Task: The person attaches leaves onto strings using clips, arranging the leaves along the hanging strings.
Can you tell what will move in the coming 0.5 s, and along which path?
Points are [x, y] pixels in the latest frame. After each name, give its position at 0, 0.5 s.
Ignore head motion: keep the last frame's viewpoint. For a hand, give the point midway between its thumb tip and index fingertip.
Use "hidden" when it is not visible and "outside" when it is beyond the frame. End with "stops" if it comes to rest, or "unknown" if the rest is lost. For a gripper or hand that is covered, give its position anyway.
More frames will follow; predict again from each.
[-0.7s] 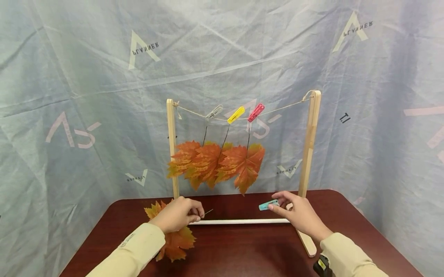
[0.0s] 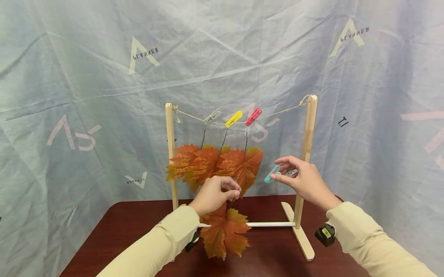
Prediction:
orange maple leaf: [225, 229] [253, 204]
light blue clothespin: [273, 174] [278, 143]
left hand: [248, 193] [269, 166]
right hand: [281, 169] [287, 142]

